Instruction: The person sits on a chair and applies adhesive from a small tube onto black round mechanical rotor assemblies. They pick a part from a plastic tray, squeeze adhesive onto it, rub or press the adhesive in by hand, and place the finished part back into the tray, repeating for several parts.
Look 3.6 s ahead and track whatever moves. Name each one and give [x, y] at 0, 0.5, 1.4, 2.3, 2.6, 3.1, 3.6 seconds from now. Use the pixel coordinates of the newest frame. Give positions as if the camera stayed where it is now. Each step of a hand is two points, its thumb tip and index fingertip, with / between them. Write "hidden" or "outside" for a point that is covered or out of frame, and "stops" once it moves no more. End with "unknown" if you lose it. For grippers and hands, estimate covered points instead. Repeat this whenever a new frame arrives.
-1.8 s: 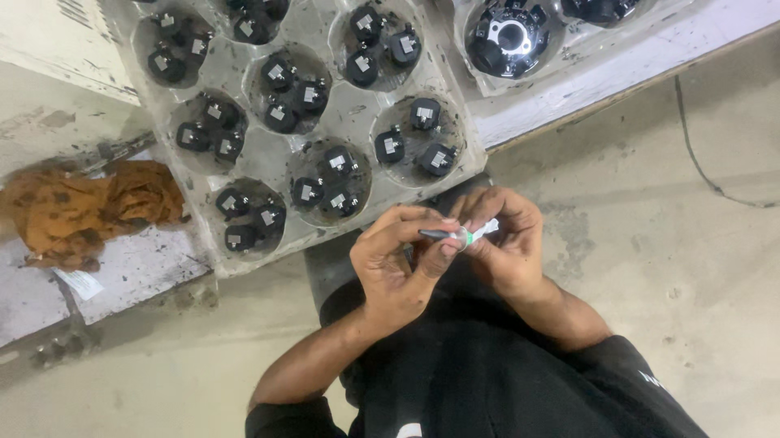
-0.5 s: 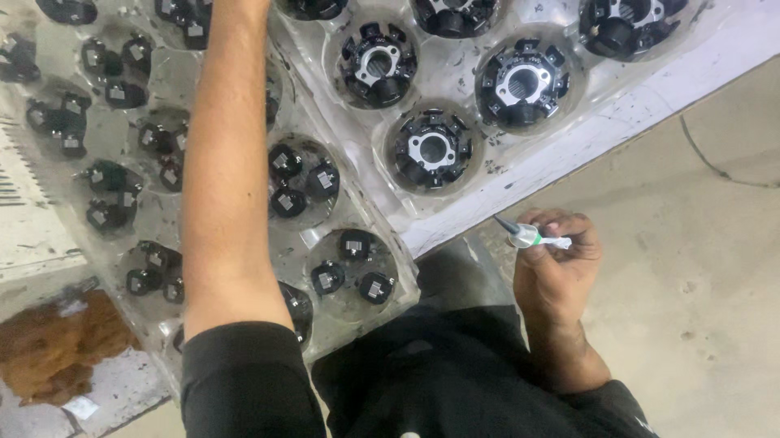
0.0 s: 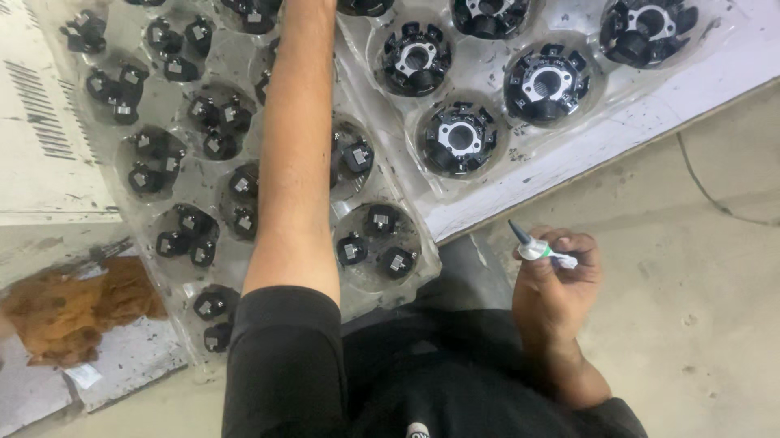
small white adhesive tube with dark nozzle: [540, 251] [508, 285] [423, 396] [422, 396] [427, 394] [421, 399] [442, 405]
black round rotor with silver hub: hidden hidden [307, 410] [328, 395] [323, 388] [334, 370] [324, 368]
right hand: [541, 257]/[560, 249] [502, 296]/[524, 289] [435, 391]/[437, 404] [438, 397]/[436, 400] [444, 391]/[438, 398] [432, 391]/[430, 399] [436, 399]/[451, 396]

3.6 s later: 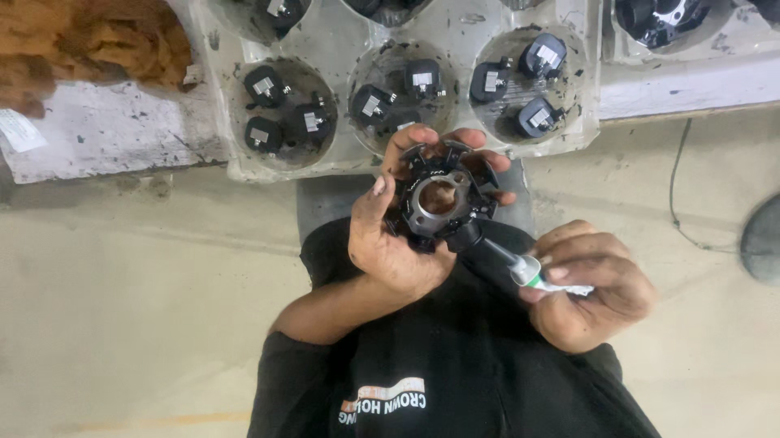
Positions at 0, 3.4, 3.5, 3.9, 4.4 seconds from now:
small white adhesive tube with dark nozzle: [535, 277] [660, 201] [664, 205] [601, 232] [501, 263]
black round rotor with silver hub: hidden hidden hidden [620, 97] [454, 178]
left hand: [376, 180]/[429, 155] outside outside [595, 171]/outside [413, 197]/[464, 130]
right hand: [528, 271]/[553, 270] [648, 199]/[686, 199] [649, 203]/[688, 197] [582, 220]/[616, 223] [505, 256]/[505, 248]

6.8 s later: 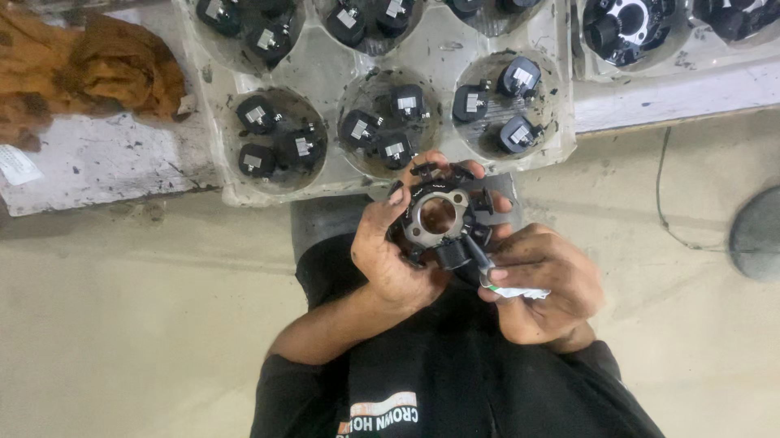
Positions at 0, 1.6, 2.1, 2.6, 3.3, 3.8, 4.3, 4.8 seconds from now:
small white adhesive tube with dark nozzle: [496, 285] [581, 231] [599, 209] [632, 226] [543, 264] [490, 311] [482, 304] [487, 302]
black round rotor with silver hub: hidden hidden hidden outside [468, 193] [419, 243] [435, 254] [446, 242]
right hand: [487, 268]/[503, 270] [570, 229]/[585, 221] [591, 209]/[604, 202] [607, 218]/[641, 216] [527, 265]/[549, 249] [491, 297]/[486, 290] [483, 294]/[473, 283] [492, 291]/[477, 280]

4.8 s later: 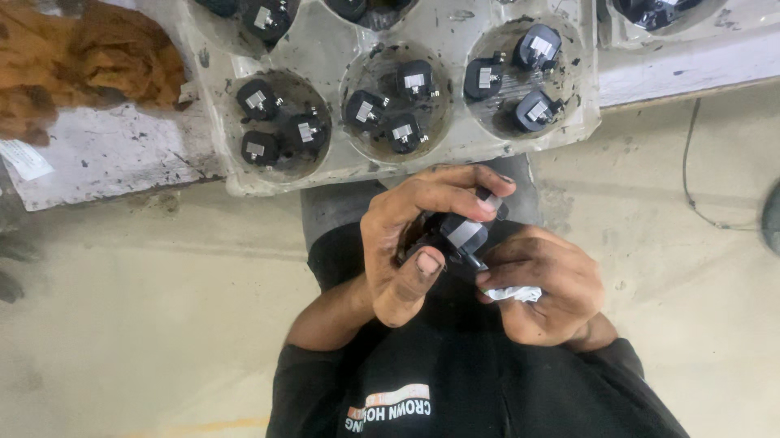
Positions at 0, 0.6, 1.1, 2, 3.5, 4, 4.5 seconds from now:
small white adhesive tube with dark nozzle: [501, 291] [499, 290] [517, 292] [513, 304] [619, 184] [625, 181] [645, 211]
black round rotor with silver hub: [456, 231] [458, 209] [444, 212] [447, 223] hidden hidden hidden
left hand: [430, 257]/[475, 211] [417, 229]/[466, 191] [383, 188]/[440, 164] [394, 184]/[456, 170] unknown
right hand: [507, 280]/[491, 269] [507, 274]/[491, 272] [495, 278]/[506, 275] [507, 294]/[502, 289] [610, 180]/[620, 172] [616, 178]/[623, 170] [641, 206]/[649, 199]

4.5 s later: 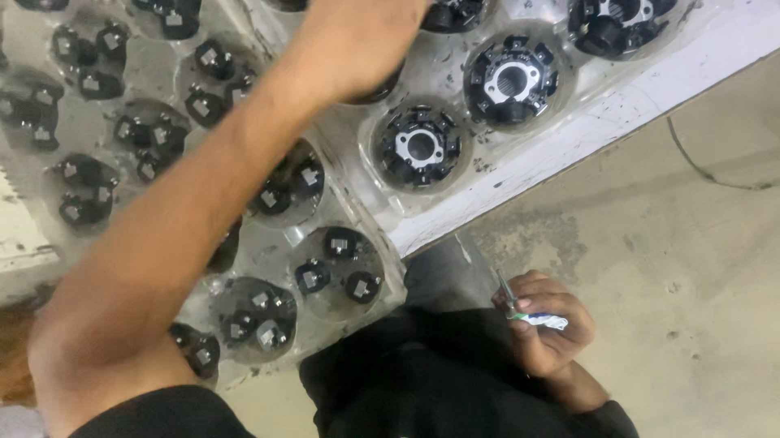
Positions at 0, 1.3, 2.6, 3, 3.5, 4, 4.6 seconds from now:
small white adhesive tube with dark nozzle: [523, 316] outside outside outside outside outside outside
black round rotor with silver hub: hidden outside outside outside [303, 426] [318, 419] [318, 418]
left hand: [432, 6]/[428, 32] outside/[306, 432] outside/[304, 428] outside/[288, 408] [258, 433]/[293, 374] [274, 412]/[314, 370] [276, 402]/[315, 373]
right hand: [517, 313]/[523, 303] [399, 436]/outside outside outside outside outside outside

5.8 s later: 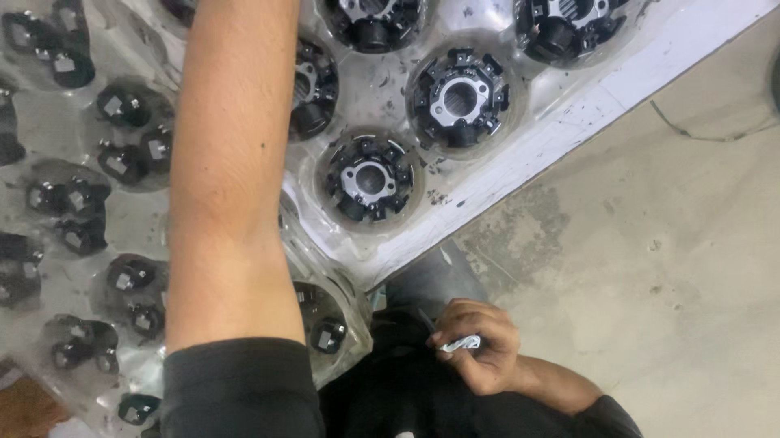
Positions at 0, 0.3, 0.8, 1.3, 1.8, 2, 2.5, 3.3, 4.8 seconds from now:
small white adhesive tube with dark nozzle: [455, 344] [449, 331] [473, 330] [508, 413] outside outside outside outside outside
right hand: [451, 342]/[444, 339] [441, 330]/[440, 327] [465, 326]/[464, 322] [483, 404]/[508, 401] outside outside outside outside outside

